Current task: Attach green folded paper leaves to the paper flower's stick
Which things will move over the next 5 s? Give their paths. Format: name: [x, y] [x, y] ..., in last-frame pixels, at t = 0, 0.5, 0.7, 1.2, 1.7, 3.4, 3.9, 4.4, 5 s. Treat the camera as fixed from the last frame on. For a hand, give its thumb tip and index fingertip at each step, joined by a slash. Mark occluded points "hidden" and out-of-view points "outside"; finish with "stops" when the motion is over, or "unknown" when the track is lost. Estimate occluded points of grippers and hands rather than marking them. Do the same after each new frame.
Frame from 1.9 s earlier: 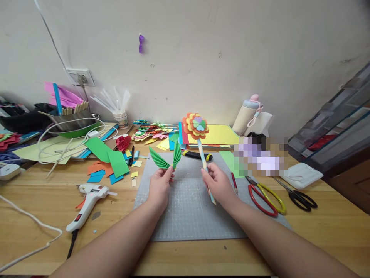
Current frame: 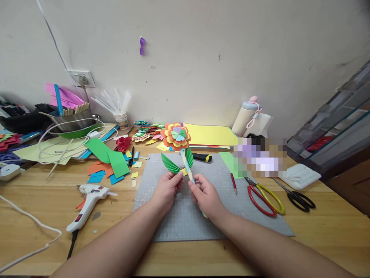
right hand: [189, 182]/[191, 186] [185, 187]/[186, 190] stops

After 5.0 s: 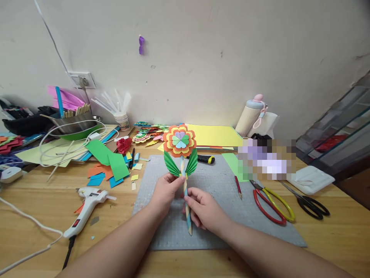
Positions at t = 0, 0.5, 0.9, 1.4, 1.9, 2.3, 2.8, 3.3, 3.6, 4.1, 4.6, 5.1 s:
left hand: [188, 176]/[185, 181] [183, 174]/[178, 186] [183, 175]/[178, 187] [183, 176]/[179, 188] [182, 179]/[179, 189] [183, 177]/[179, 189] [183, 175]/[179, 188] [183, 177]/[179, 188] [183, 177]/[179, 188] [186, 179]/[183, 181] [186, 178]/[183, 181] [189, 177]/[185, 178]

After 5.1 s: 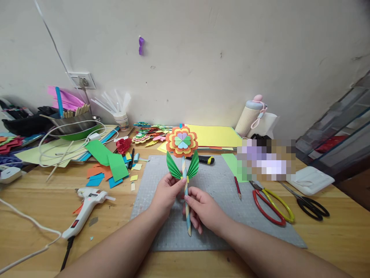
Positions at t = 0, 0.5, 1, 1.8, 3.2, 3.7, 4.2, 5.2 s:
layered paper flower on a striped stick: [183, 147] [184, 147] [191, 151] [185, 149] [180, 159] [164, 159] stops
pair of green folded paper leaves: [179, 171] [181, 172] [192, 180] [189, 176] [197, 182] [199, 178] [191, 196] [188, 197]
left hand: [189, 178]/[185, 179] [191, 181]/[188, 175] [192, 183]/[190, 180] [189, 180]/[188, 177] [190, 186]/[182, 186] [178, 175]/[176, 181] [163, 163]/[166, 166] [188, 181]/[183, 187]
right hand: [183, 195]/[184, 200] [196, 180]/[196, 183] [205, 170]/[204, 171] [196, 177]/[199, 182] [199, 174]/[200, 176] [207, 170]/[207, 173] [195, 178]/[193, 183] [194, 183]/[200, 189]

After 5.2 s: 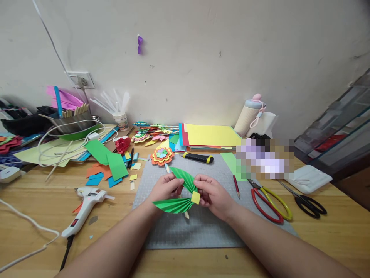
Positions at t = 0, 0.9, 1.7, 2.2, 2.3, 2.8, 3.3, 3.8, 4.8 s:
pair of green folded paper leaves: [186, 195] [185, 184] [183, 181] [186, 172] [187, 172] [187, 172] [190, 173] [189, 171] [190, 178]
left hand: [187, 180]/[182, 186] [182, 172]/[180, 179] [188, 181]/[189, 185] [189, 182]/[185, 183] [187, 180]/[185, 182] [184, 177]/[184, 179] [185, 180]/[187, 182] [180, 176]/[184, 178] [189, 180]/[187, 184]
right hand: [193, 181]/[198, 188] [188, 187]/[191, 192] [193, 180]/[199, 189] [192, 178]/[196, 187] [192, 178]/[196, 187] [195, 177]/[200, 186] [190, 184]/[194, 189] [197, 173]/[194, 176] [189, 185]/[187, 187]

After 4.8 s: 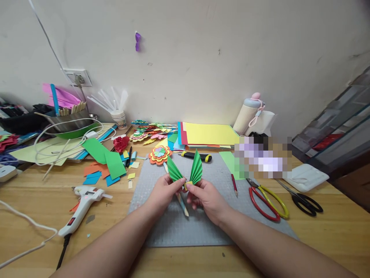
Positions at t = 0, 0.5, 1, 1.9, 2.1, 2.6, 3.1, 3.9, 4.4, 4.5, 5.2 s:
layered paper flower on a striped stick: [161, 157] [161, 157] [161, 157] [161, 157] [161, 157] [161, 157] [161, 157] [178, 137] [182, 137] [182, 138] [176, 144]
pair of green folded paper leaves: [188, 177] [188, 178] [191, 177] [188, 177] [188, 177] [189, 177] [188, 177] [161, 159] [168, 165] [168, 165] [174, 164]
left hand: [186, 178]/[185, 182] [186, 178]/[190, 177] [190, 183]/[191, 182] [188, 181]/[186, 180] [188, 182]/[187, 181] [187, 180]/[185, 186] [187, 180]/[185, 185] [166, 164]/[164, 169] [174, 168]/[174, 172] [175, 168]/[174, 172] [179, 171]/[179, 177]
right hand: [187, 183]/[184, 186] [192, 180]/[188, 178] [193, 178]/[190, 178] [192, 181]/[190, 180] [191, 179]/[192, 182] [190, 180]/[192, 183] [190, 181]/[191, 179] [193, 176]/[196, 180] [180, 197]/[181, 200] [177, 203]/[179, 204] [175, 207]/[180, 204]

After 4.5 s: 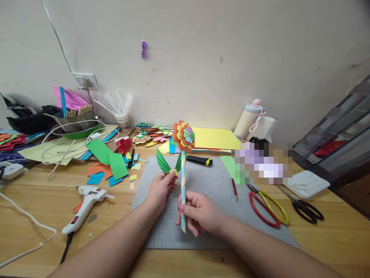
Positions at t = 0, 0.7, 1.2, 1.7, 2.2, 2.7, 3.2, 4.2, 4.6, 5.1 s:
layered paper flower on a striped stick: [184, 141] [178, 147] [180, 147] [178, 147] [178, 148] [177, 147] [162, 145] [177, 164] [175, 165] [180, 165]
pair of green folded paper leaves: [170, 168] [176, 167] [176, 167] [175, 167] [175, 167] [175, 167] [163, 164] [177, 183] [176, 182] [181, 182]
left hand: [177, 171]/[176, 175] [181, 173]/[180, 180] [181, 174]/[181, 180] [180, 173]/[181, 180] [181, 174]/[182, 181] [182, 175]/[179, 184] [173, 169]/[172, 177] [187, 189]/[185, 197] [184, 188]/[184, 195] [190, 186]/[189, 194]
right hand: [178, 205]/[180, 206] [176, 209]/[180, 206] [176, 208]/[180, 206] [176, 208]/[180, 206] [176, 209]/[180, 207] [175, 211]/[179, 208] [189, 184]/[192, 193] [185, 163]/[181, 157] [188, 193]/[200, 206] [187, 204]/[197, 218]

